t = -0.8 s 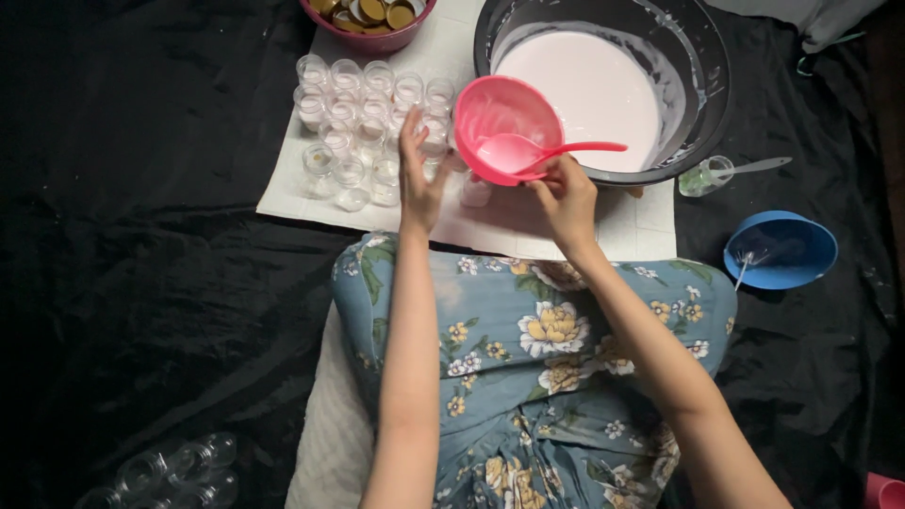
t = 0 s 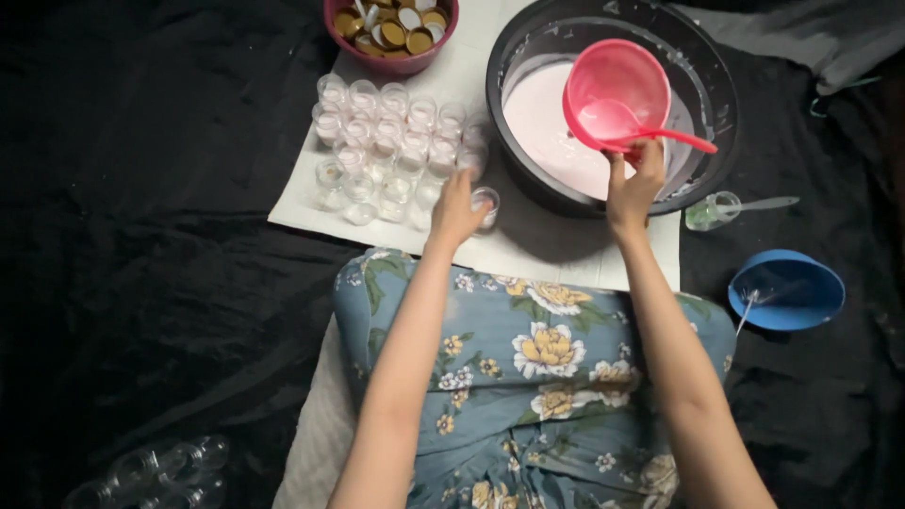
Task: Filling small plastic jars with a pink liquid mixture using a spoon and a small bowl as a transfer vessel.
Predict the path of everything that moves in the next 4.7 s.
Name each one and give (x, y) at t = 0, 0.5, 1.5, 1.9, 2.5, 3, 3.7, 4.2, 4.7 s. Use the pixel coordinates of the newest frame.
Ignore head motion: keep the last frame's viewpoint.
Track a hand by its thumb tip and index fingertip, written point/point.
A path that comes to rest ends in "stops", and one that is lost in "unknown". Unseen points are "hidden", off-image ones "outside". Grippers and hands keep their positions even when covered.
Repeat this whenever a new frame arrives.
small clear jar of pink mixture: (484, 206) (483, 207) (355, 111) (304, 145) (307, 150) (309, 146) (320, 126) stops
left hand: (490, 204)/(473, 170) (487, 234)/(481, 187) (377, 119)/(332, 96) (327, 150)/(284, 138) (318, 145)/(297, 153) (320, 144)/(303, 148) (348, 146)/(296, 145) (354, 166)/(329, 152) (359, 150)/(334, 144)

